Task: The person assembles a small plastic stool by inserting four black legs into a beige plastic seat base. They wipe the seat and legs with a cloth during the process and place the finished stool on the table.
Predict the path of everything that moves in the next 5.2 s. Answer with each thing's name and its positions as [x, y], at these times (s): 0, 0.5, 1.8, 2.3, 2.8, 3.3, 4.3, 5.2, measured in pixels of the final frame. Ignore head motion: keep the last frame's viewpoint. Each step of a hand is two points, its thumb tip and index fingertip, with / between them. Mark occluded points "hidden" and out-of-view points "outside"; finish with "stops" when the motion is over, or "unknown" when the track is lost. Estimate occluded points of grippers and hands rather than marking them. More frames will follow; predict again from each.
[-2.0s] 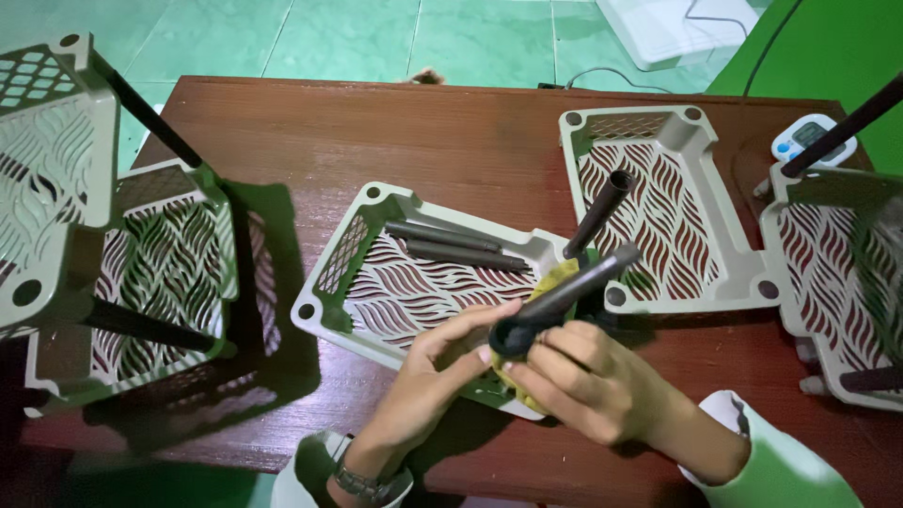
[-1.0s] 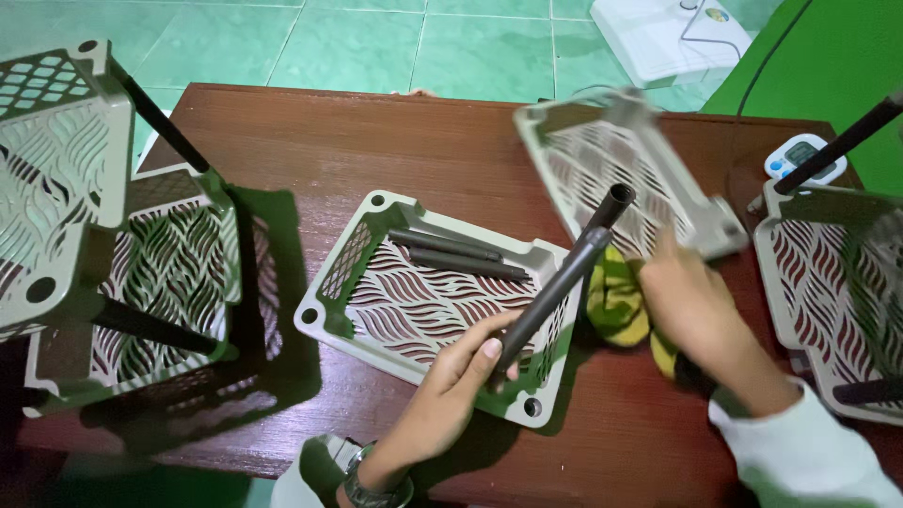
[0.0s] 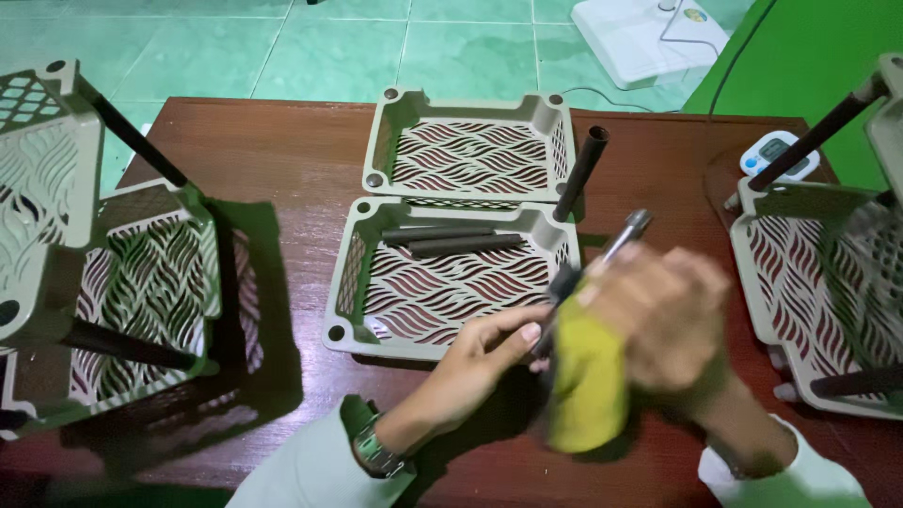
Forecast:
yellow cloth with black trim: [586, 370] [589, 352] [572, 337] [563, 351] [557, 314] [588, 309] [557, 338] [566, 365]
black tube leg: [590, 275] [570, 293] [578, 278] [589, 276] [592, 274] [547, 309] [521, 312] [507, 311]
left hand: [541, 330]/[566, 314] [534, 353]/[535, 308] [509, 317]/[510, 324] [524, 329]/[539, 291] [513, 320]/[540, 307] [524, 347]/[538, 305] [494, 337]/[523, 289] [463, 301]/[468, 271]
right hand: [591, 315]/[585, 289] [573, 329]/[591, 286] [601, 314]/[583, 288] [568, 357]/[551, 336] [566, 328]/[559, 305] [635, 293]/[612, 257] [570, 352]/[571, 296] [573, 368]/[565, 308]

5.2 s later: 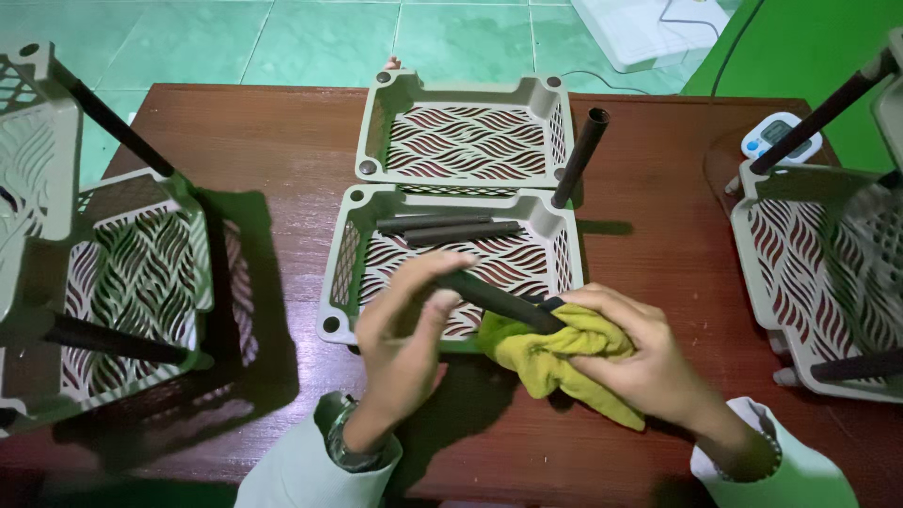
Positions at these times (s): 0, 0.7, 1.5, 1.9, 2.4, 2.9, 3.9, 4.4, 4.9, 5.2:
yellow cloth with black trim: [562, 356] [555, 374] [553, 345] [608, 294] [555, 274] [552, 282] [567, 294] [581, 297] [546, 348] [548, 336]
black tube leg: [501, 302] [480, 290] [539, 287] [484, 285] [307, 138] [333, 146] stops
black tube leg: [463, 233] [463, 233] [463, 233] [463, 233] [463, 233] [463, 233] [549, 305] [546, 303] [464, 304] [449, 235]
left hand: [455, 292]/[460, 261] [419, 263]/[416, 222] [497, 294]/[524, 289] [466, 284]/[494, 297] [343, 180]/[333, 159] [350, 187]/[307, 164] [512, 310]/[542, 312] [502, 314]/[523, 313] [537, 334]/[549, 290] [467, 267]/[463, 229]
right hand: [568, 358]/[560, 297] [552, 366]/[542, 318] [539, 390]/[543, 383] [661, 279]/[668, 245] [564, 322]/[546, 293] [569, 322]/[544, 288] [573, 296]/[576, 263] [519, 326]/[515, 302] [549, 369]/[556, 324] [542, 379]/[557, 355]

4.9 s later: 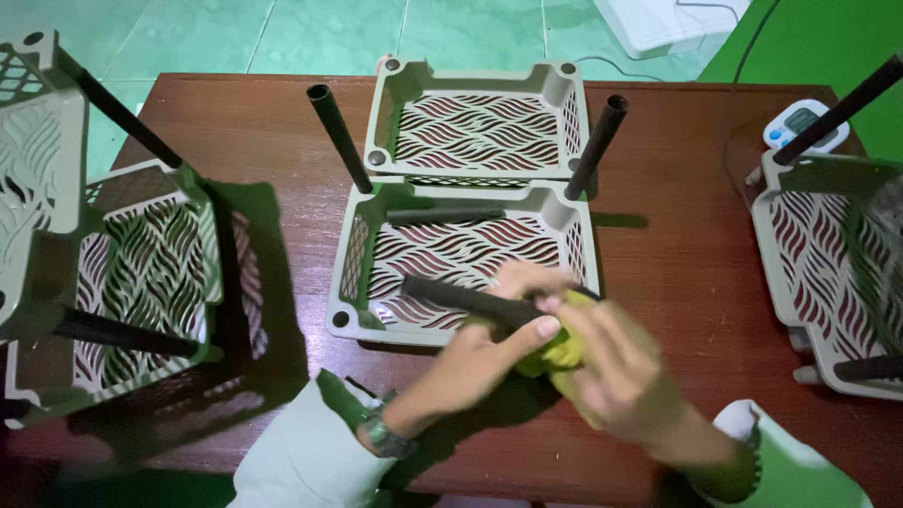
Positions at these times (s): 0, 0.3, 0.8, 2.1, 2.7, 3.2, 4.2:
yellow cloth with black trim: [559, 346] [562, 334] [591, 326] [575, 326] [566, 318] [578, 319] [562, 344]
black tube leg: [477, 302] [461, 229] [573, 281] [545, 307] [535, 290] [555, 308] [510, 323]
left hand: [551, 332]/[564, 288] [479, 262]/[474, 222] [526, 320]/[555, 285] [539, 337]/[555, 305] [499, 284]/[497, 275] [539, 324]/[551, 286] [536, 325]/[546, 304]
right hand: [561, 366]/[570, 322] [555, 377]/[571, 354] [573, 334]/[606, 294] [574, 316]/[581, 284] [569, 319]/[586, 279] [580, 333]/[597, 288] [572, 344]/[579, 283]

